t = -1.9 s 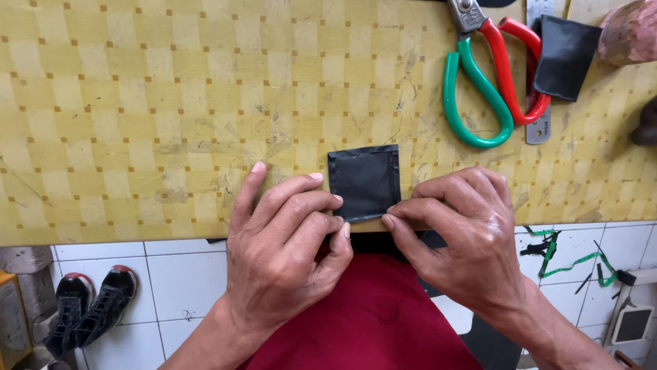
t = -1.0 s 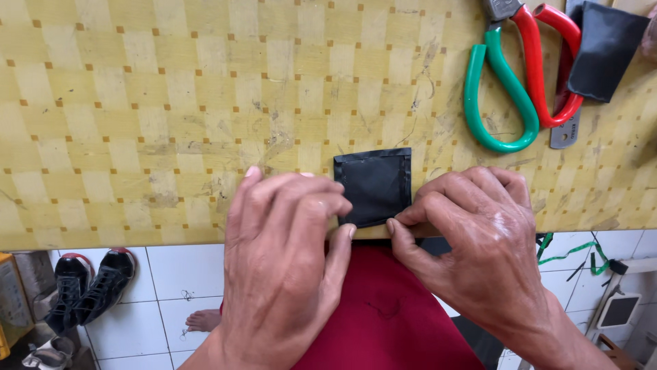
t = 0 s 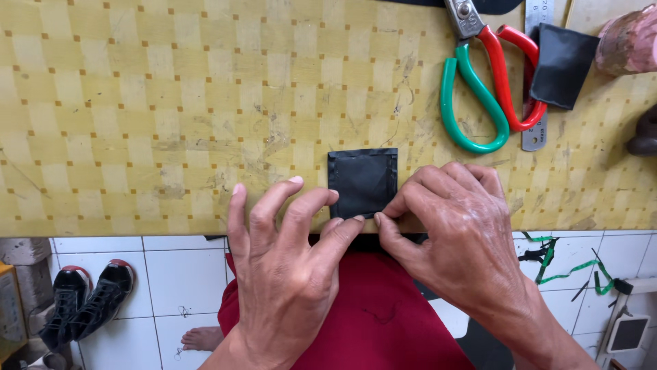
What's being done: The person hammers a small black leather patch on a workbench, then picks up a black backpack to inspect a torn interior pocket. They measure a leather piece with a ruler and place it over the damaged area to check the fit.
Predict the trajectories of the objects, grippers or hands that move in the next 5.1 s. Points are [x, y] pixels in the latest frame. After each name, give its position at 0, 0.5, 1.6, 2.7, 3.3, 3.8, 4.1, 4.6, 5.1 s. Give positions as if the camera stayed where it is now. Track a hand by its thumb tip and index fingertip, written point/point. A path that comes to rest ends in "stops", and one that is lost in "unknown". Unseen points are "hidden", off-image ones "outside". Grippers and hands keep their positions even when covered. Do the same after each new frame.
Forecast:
small black leather patch: [362, 183] [363, 184] [364, 184] [364, 185] [359, 183] [358, 183] [357, 200] stops
hammer with wooden handle: [646, 132] [646, 132] [646, 132] [646, 132] [646, 132] [646, 132] outside [609, 223] [446, 203]
left hand: [330, 210]/[354, 222] [349, 247]/[355, 223] [347, 250]/[362, 217] [348, 242]/[368, 213] [346, 236]/[366, 215] [359, 205]/[357, 218] [371, 207]/[365, 181] [380, 204]/[361, 184] [372, 215]/[354, 184]
right hand: [381, 210]/[400, 221] [382, 211]/[399, 220] [397, 220]/[405, 218] [399, 213]/[416, 219] [399, 216]/[417, 212] [644, 166]/outside outside [606, 241]/[573, 265] [436, 208]/[435, 165]

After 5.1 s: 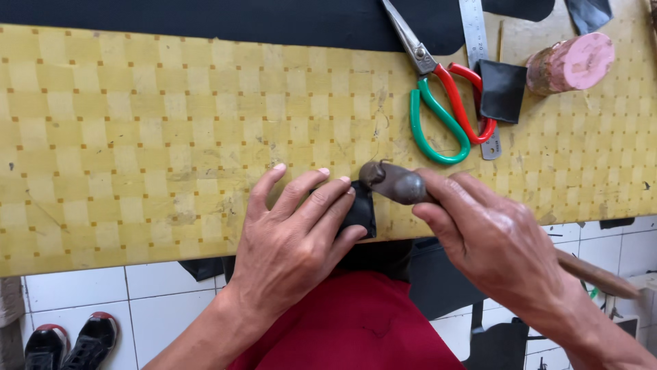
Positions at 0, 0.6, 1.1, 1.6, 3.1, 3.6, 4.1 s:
hammer with wooden handle: [426, 197] [433, 207] [438, 245] [440, 247] hidden [595, 148] [595, 148]
left hand: [367, 220]/[349, 196] [362, 225]/[351, 190] [363, 224]/[353, 188] [363, 225]/[351, 190] [311, 251]/[311, 250] [322, 253]/[336, 246] [327, 256]/[339, 254]
right hand: [420, 209]/[414, 174] [430, 224]/[421, 188] [439, 262]/[426, 224] [438, 263]/[425, 227] unknown

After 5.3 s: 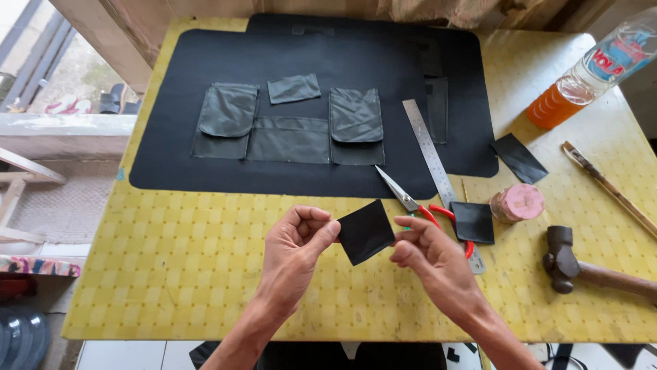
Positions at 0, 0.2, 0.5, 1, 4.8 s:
small black leather patch: [365, 232] [368, 210] [367, 217] [357, 205] hidden
left hand: [337, 226]/[329, 220] [339, 209]/[334, 205] [342, 210]/[340, 204] [337, 208]/[337, 200] outside
right hand: [401, 244]/[396, 221] [388, 221]/[391, 209] [390, 220]/[389, 215] [405, 220]/[403, 216] unknown

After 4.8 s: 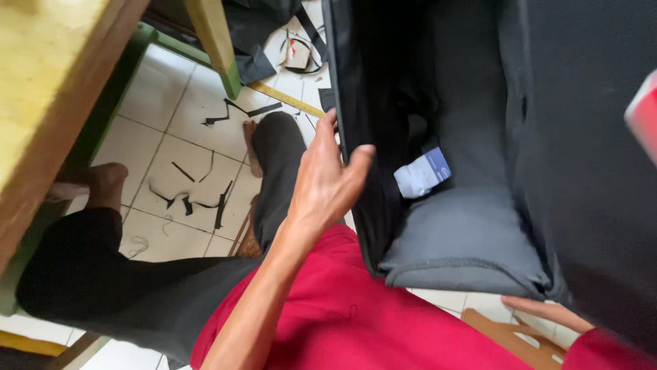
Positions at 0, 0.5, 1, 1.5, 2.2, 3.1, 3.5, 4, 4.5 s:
black backpack: [483, 154] [317, 154] [301, 125] [317, 118] [292, 133] [258, 151] [266, 152] [270, 154] [255, 155]
left hand: [366, 150]/[336, 116] [248, 215]/[252, 182] [189, 238]/[176, 204] [262, 192]/[260, 195] [319, 241]/[324, 195] [256, 159]/[259, 161] [277, 170]/[300, 150] [283, 172]/[291, 164] [279, 150]/[284, 156]

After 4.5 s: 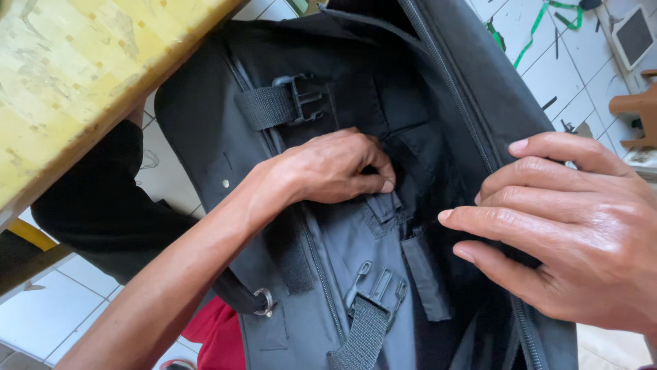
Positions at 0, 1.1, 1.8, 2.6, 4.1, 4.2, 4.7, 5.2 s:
black backpack: [375, 195] [379, 192] [384, 193] [380, 192] [378, 191] [378, 191] [387, 184] [388, 185]
left hand: [388, 187]/[386, 191] [390, 185]/[391, 188] [390, 185]/[393, 187] [390, 184]/[393, 186] [372, 215]/[377, 208] [374, 211]/[373, 211] [371, 202]/[377, 207] [369, 203]/[377, 207]
right hand: [451, 236]/[447, 216] [462, 228]/[465, 223] [469, 228]/[472, 225] [470, 225]/[475, 227] [475, 229]/[475, 227] [474, 230]/[474, 226] [486, 228]/[489, 230] [487, 225]/[492, 226]

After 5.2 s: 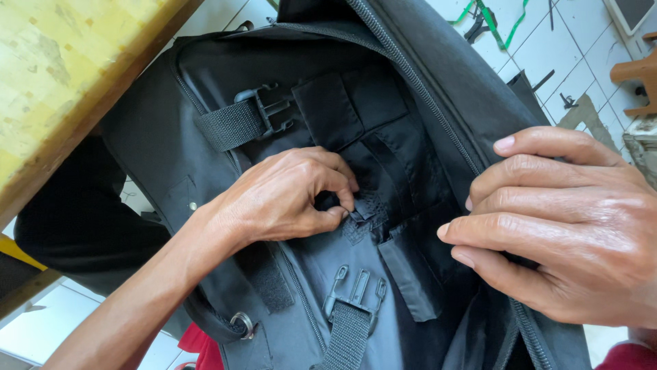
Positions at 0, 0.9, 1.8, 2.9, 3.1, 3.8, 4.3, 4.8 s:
black backpack: [349, 195] [352, 192] [363, 193] [364, 190] [363, 190] [360, 191] [351, 195] [357, 191]
right hand: [445, 238]/[452, 238] [445, 242]/[449, 237] [463, 242]/[463, 236] [465, 241]/[466, 238] [466, 241]/[467, 237] [464, 241]/[462, 237] stops

